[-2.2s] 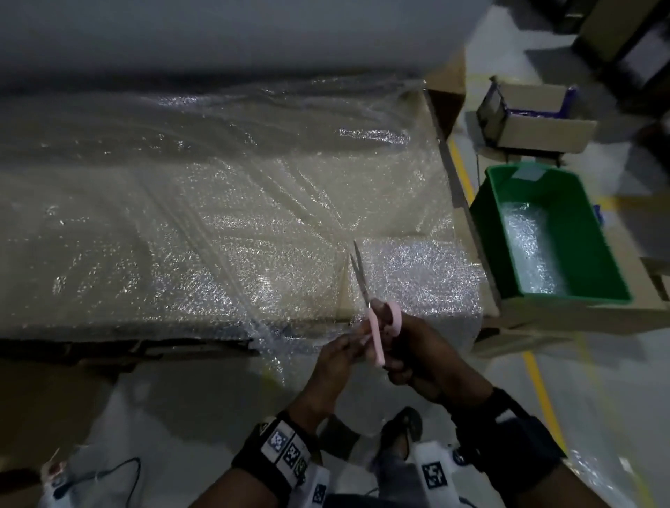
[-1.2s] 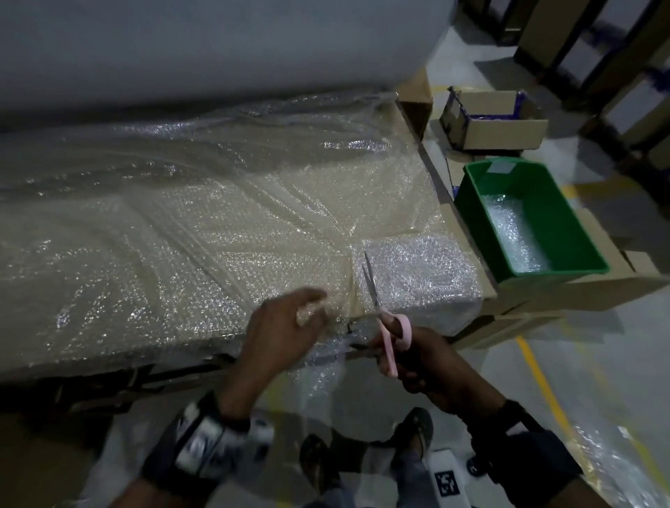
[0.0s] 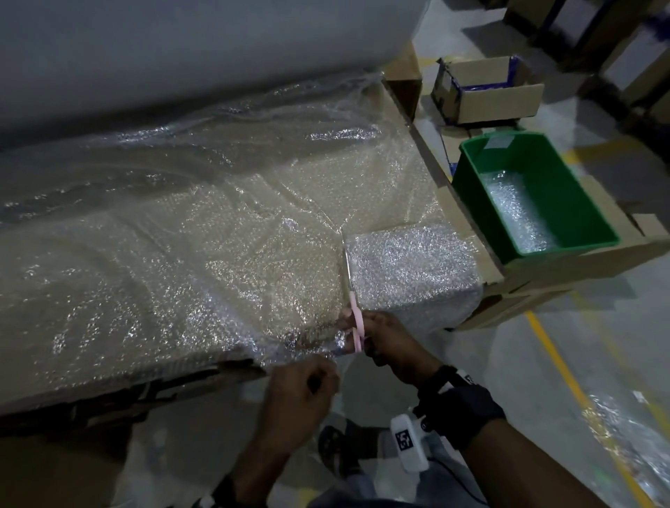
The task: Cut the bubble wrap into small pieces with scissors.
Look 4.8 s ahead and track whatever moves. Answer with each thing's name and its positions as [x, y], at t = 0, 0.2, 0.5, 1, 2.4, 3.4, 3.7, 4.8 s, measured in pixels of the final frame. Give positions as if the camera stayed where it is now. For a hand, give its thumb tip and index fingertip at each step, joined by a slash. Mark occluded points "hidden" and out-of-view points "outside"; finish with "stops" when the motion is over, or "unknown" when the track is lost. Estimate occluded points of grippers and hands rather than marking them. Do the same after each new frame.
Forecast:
pink-handled scissors: [353, 295] [355, 295] [356, 296] [357, 294] [352, 280] [415, 316] [457, 250] [428, 231]
small bubble wrap piece: [414, 274] [414, 274] [416, 276] [415, 282] [424, 288] [419, 304] [429, 308] [513, 280]
large bubble wrap sheet: [215, 230] [215, 231] [218, 238] [213, 242] [219, 247] [211, 252] [216, 244] [286, 214]
left hand: [334, 374]/[339, 381] [379, 378]/[362, 343] [371, 345]/[354, 327] [368, 353]/[368, 348] [396, 362]/[388, 361] [378, 376]/[383, 379] [381, 372]/[376, 384] [396, 383]/[408, 365]
right hand: [353, 318]/[343, 328] [357, 313]/[352, 332] [358, 298]/[352, 328] [356, 298]/[349, 325] [347, 287]/[338, 307] [425, 325]/[429, 350] [488, 257]/[484, 274] [450, 221]/[446, 240]

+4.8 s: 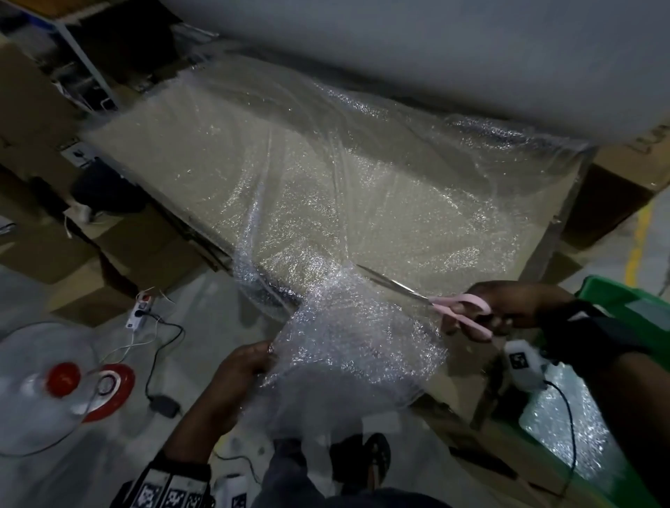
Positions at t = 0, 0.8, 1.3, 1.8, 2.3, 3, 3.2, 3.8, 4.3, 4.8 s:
pink-handled scissors: [431, 303] [399, 291] [403, 298] [393, 294] [397, 304] [383, 290] [383, 290] [390, 299] [392, 298] [396, 299]
small bubble wrap piece: [351, 351] [337, 346] [338, 354] [333, 351] [334, 360] [329, 352] [330, 352] [334, 358] stops
left hand: [277, 367]/[293, 364] [264, 374]/[287, 360] [268, 382]/[281, 374] [267, 379]/[274, 379] [269, 383]/[277, 387] [277, 382]/[289, 385] [276, 385]/[288, 389] [273, 388]/[285, 391] [271, 387]/[279, 392] [273, 385]/[283, 389]
right hand: [449, 309]/[448, 330] [420, 299]/[415, 319] [425, 308]/[417, 325] [419, 314]/[407, 321] [414, 317]/[407, 329] [404, 303]/[394, 316] [405, 306]/[393, 315] [416, 320]/[401, 324] [422, 322]/[409, 325] [417, 309]/[414, 328]

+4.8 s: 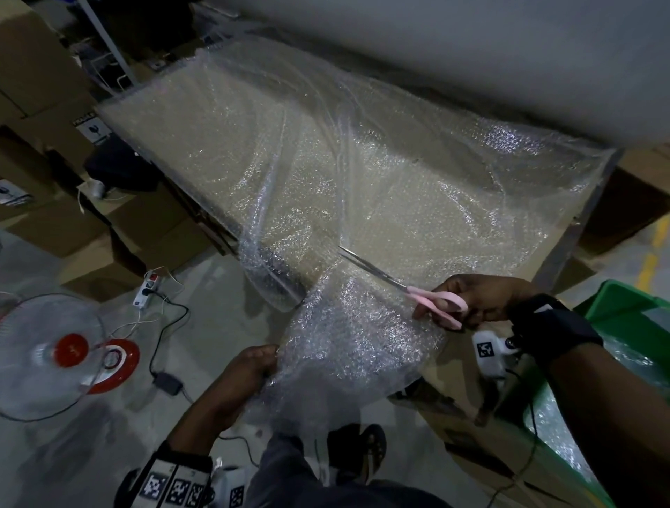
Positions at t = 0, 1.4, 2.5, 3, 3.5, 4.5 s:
pink-handled scissors: [408, 290] [372, 285] [395, 296] [382, 285] [376, 278] [371, 288]
small bubble wrap piece: [345, 348] [341, 344] [309, 354] [293, 355] [267, 358] [248, 366]
left hand: [279, 368]/[289, 373] [301, 372]/[304, 384] [233, 367]/[233, 382] [215, 369]/[225, 378] [212, 366]/[232, 370] [201, 372]/[217, 379]
right hand: [430, 301]/[424, 320] [393, 293]/[380, 309] [420, 300]/[410, 323] [403, 292]/[392, 310] [397, 282]/[389, 303] [395, 290]/[387, 314]

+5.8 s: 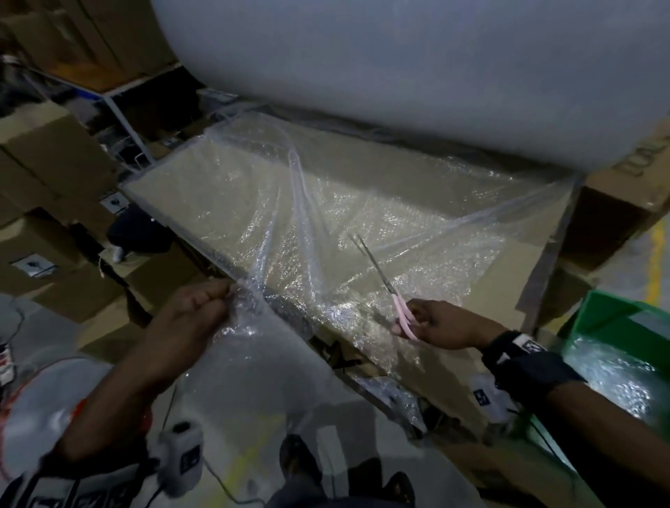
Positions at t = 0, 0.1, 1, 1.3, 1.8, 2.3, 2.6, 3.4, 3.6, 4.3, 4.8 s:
pink-handled scissors: [393, 293] [405, 299] [422, 214] [421, 228] [420, 230] [419, 232] [420, 228] stops
small bubble wrap piece: [256, 356] [268, 332] [317, 151] [322, 148] [355, 203] [326, 239] [307, 212] [295, 227] [292, 220] [320, 233] [297, 202]
left hand: [234, 300]/[244, 314] [242, 283]/[263, 290] [331, 107]/[335, 115] [340, 113]/[365, 123] [314, 171]/[331, 162] [277, 219]/[291, 216] [274, 180]/[288, 169] [252, 221]/[261, 215] [253, 214]/[257, 209] [271, 250]/[270, 242] [324, 172]/[359, 115]
right hand: [395, 325]/[403, 326] [416, 332]/[429, 331] [407, 224]/[426, 231] [410, 233]/[432, 241] [443, 240]/[444, 248] [417, 234]/[421, 249] [416, 236]/[427, 243] [327, 199]/[331, 215] [340, 198]/[344, 204] [396, 196]/[395, 198] [336, 172]/[332, 177]

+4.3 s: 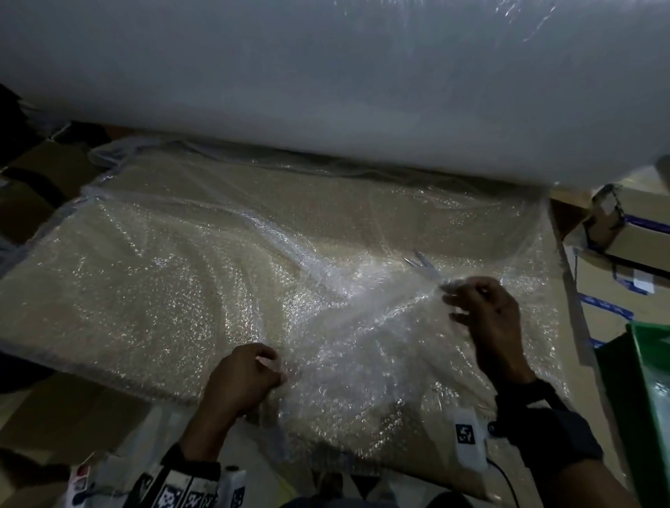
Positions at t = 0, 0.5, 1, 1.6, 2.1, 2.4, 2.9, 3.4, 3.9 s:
small bubble wrap piece: [361, 346] [408, 379] [496, 348] [534, 293] [586, 262] [552, 286] [544, 288] [546, 297] [596, 304]
left hand: [287, 381]/[275, 362] [415, 306]/[432, 205] [449, 237]/[442, 217] [483, 166]/[475, 166] [582, 259]/[564, 243] [563, 279]/[554, 275] [567, 293]/[558, 285] [549, 301]/[569, 286] [555, 279]/[546, 277]
right hand: [461, 285]/[458, 287] [466, 323]/[450, 325] [624, 358]/[594, 319] [655, 215]/outside [596, 256]/[597, 247] [580, 286]/[577, 278] [562, 303]/[549, 290] [568, 299]/[561, 290] outside/[653, 258]

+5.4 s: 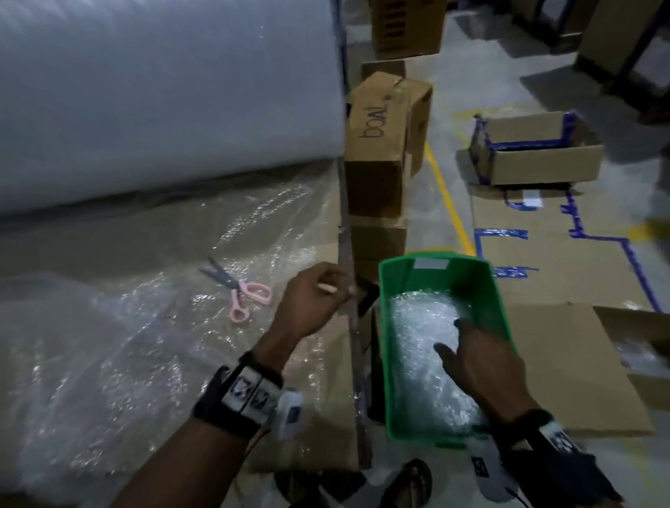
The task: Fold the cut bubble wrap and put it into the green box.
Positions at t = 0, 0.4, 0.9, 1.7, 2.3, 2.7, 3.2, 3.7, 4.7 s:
large bubble wrap sheet: [157, 335] [157, 335] [219, 325] [204, 304] [125, 326] [118, 331] [141, 313] [98, 315] [89, 318]
left hand: [353, 291]/[346, 279] [175, 245]/[171, 242] [197, 239]/[203, 222] [214, 213]/[208, 193] [128, 297]/[128, 275] [67, 256]/[76, 261] [109, 242]/[115, 224] [53, 273]/[80, 250] [61, 291]/[67, 260]
right hand: [438, 346]/[457, 332] [269, 248]/[278, 235] [280, 237]/[294, 210] [274, 296]/[310, 267] [221, 331]/[255, 286] [174, 268]/[198, 261] [192, 247]/[204, 225] [197, 278]/[225, 260] [222, 273]/[242, 258]

